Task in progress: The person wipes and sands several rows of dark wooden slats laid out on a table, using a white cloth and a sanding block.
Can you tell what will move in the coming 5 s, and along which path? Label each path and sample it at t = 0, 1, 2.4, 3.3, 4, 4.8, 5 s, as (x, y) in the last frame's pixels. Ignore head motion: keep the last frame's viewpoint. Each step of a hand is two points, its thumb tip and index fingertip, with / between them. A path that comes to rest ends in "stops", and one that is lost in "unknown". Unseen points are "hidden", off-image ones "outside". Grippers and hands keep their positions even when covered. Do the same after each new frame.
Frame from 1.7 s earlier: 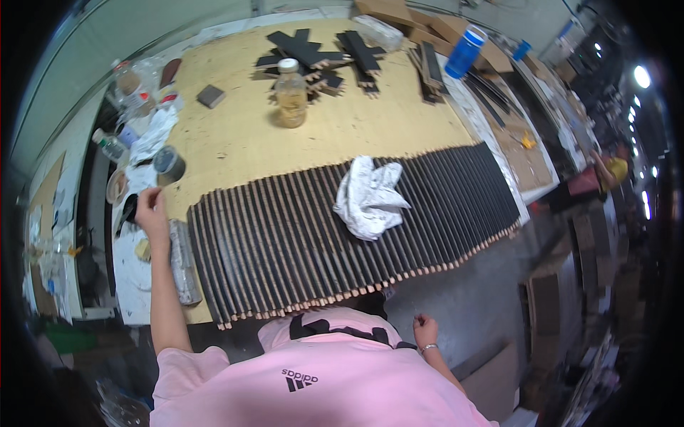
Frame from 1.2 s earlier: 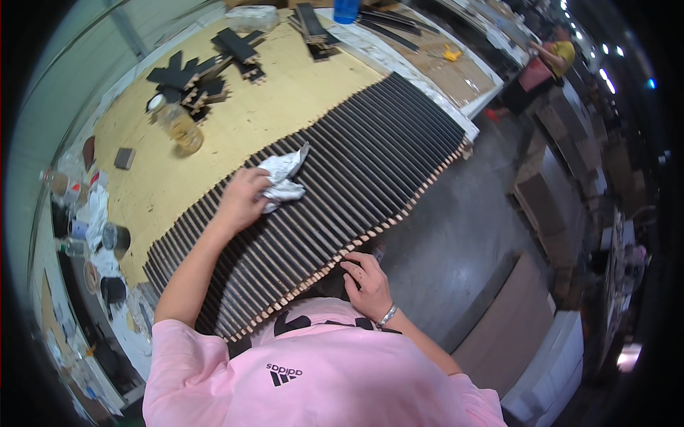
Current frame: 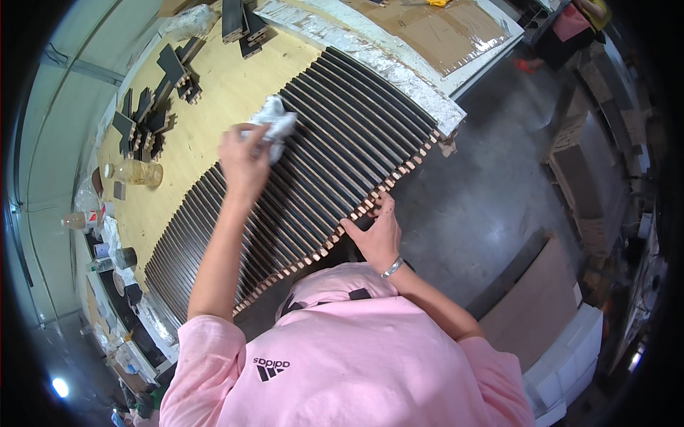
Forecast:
white cloth: (274, 126) (319, 109) (335, 66) (395, 106) (439, 175) (315, 50) (426, 124)
left hand: (278, 151)/(279, 131) (289, 139)/(294, 123) (331, 81)/(328, 79) (362, 99)/(370, 91) (393, 143)/(404, 134) (309, 55)/(307, 47) (383, 110)/(396, 102)
right hand: (345, 221)/(382, 191) (350, 222)/(381, 202) (347, 225)/(378, 203) (343, 224)/(377, 200) (348, 223)/(380, 199) (403, 160)/(435, 132) (397, 155)/(434, 123)

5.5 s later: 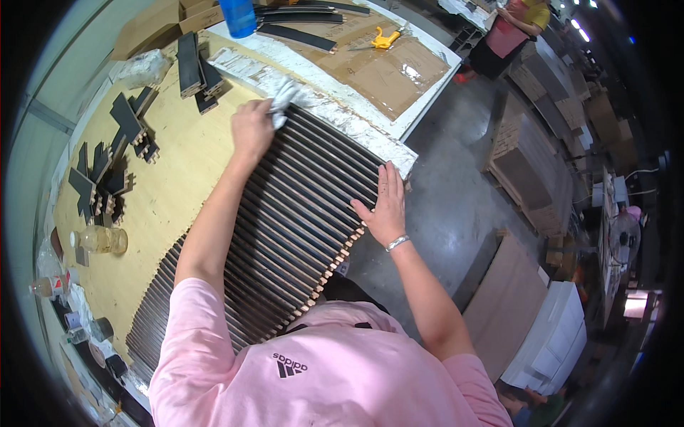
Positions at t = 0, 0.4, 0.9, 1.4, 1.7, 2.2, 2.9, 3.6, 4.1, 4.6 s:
white cloth: (282, 100) (265, 122) (242, 106) (262, 168) (268, 166) (267, 168) (281, 177) (328, 249) (321, 204) (253, 197)
left hand: (274, 118)/(277, 106) (260, 140)/(265, 128) (236, 116)/(237, 109) (248, 193)/(253, 176) (253, 191)/(257, 176) (254, 192)/(257, 176) (264, 204)/(271, 188) (289, 238)/(300, 233) (280, 209)/(287, 196) (224, 221)/(226, 214)

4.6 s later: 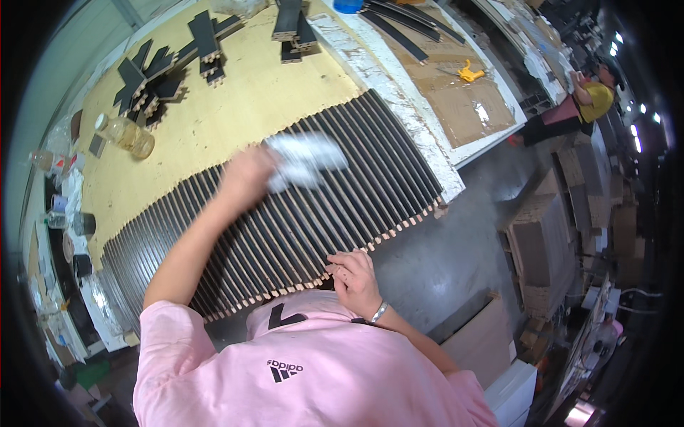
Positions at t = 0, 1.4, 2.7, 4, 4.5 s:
white cloth: (303, 159) (194, 213) (172, 281) (193, 280) (186, 291)
left hand: (265, 169)/(271, 164) (170, 220)/(169, 214) (162, 279)/(163, 264) (202, 174)/(202, 171) (139, 174)/(145, 172)
right hand: (338, 275)/(330, 270) (260, 285)/(274, 260) (259, 285)/(268, 258) (194, 314)/(179, 289) (196, 309)/(188, 296)

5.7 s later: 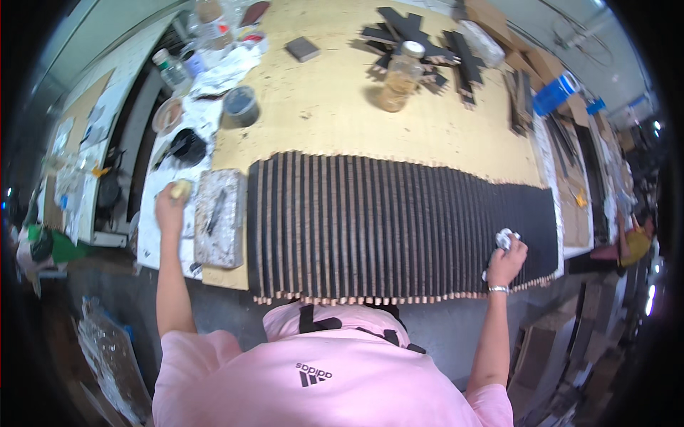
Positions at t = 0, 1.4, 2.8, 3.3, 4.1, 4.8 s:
yellow sanding sponge block with black face: (181, 190) (448, 153) (504, 183) (520, 185) (542, 183) (549, 185)
left hand: (180, 194)/(172, 181) (432, 150)/(448, 150) (487, 169)/(500, 174) (506, 171)/(517, 177) (535, 173)/(542, 177) (542, 179)/(550, 179)
right hand: (504, 251)/(511, 236) (494, 253)/(504, 238) (489, 254)/(501, 238) (485, 255)/(497, 238) (480, 254)/(493, 238) (480, 251)/(493, 237)

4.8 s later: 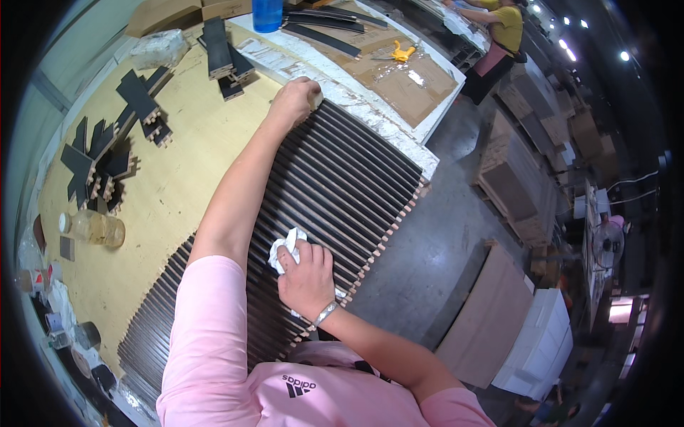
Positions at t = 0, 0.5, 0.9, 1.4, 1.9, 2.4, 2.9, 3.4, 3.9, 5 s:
white cloth: (286, 250) (293, 246) (295, 242) (298, 238) (300, 237) (301, 234) (288, 245) (185, 330) (211, 313) (203, 319)
yellow sanding sponge block with black face: (316, 99) (228, 156) (170, 232) (185, 220) (163, 250) (145, 282) (147, 278) (219, 307) (317, 334) (323, 282)
left hand: (304, 101)/(315, 89) (191, 173)/(207, 155) (145, 261)/(150, 246) (153, 256)/(160, 241) (134, 284)/(139, 272) (119, 314)/(124, 303) (117, 326)/(117, 308) (182, 359)/(199, 341) (222, 315)/(218, 298) (332, 340)/(331, 336)
right hand: (285, 272)/(282, 248) (294, 265)/(292, 240) (304, 255)/(300, 232) (308, 250)/(303, 228) (310, 247)/(305, 226) (312, 244)/(308, 224) (300, 251)/(290, 233) (209, 370)/(194, 338) (304, 329)/(300, 322) (393, 345)/(390, 343)

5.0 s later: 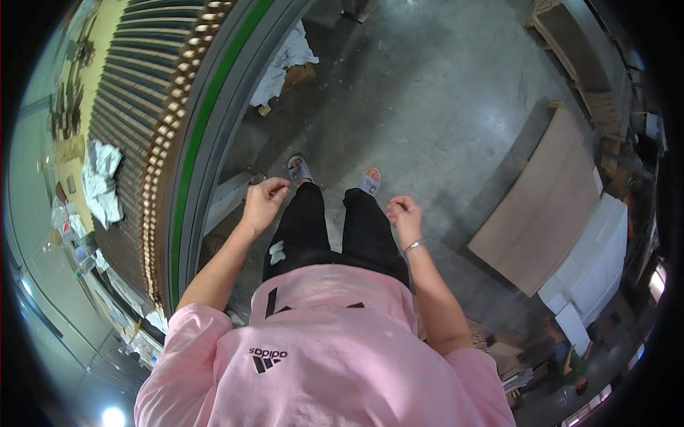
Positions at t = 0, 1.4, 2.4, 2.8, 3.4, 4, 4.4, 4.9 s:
white cloth: (103, 181) (103, 181) (103, 181) (118, 154) (116, 116) stops
yellow sanding sponge block with black face: (264, 109) (324, 129) (255, 148) (225, 96) (229, 87) (249, 94) (248, 68) (261, 57)
left hand: (285, 189)/(287, 185) (306, 133)/(313, 131) (153, 234)/(153, 225) (124, 155)/(110, 138) (115, 107)/(110, 96) stops
right hand: (393, 205)/(391, 202) (353, 231)/(355, 230) (223, 189)/(223, 145) (188, 134)/(174, 102) (196, 122)/(175, 90) (217, 113)/(197, 77) (212, 96)/(197, 61) (225, 69)/(205, 38)

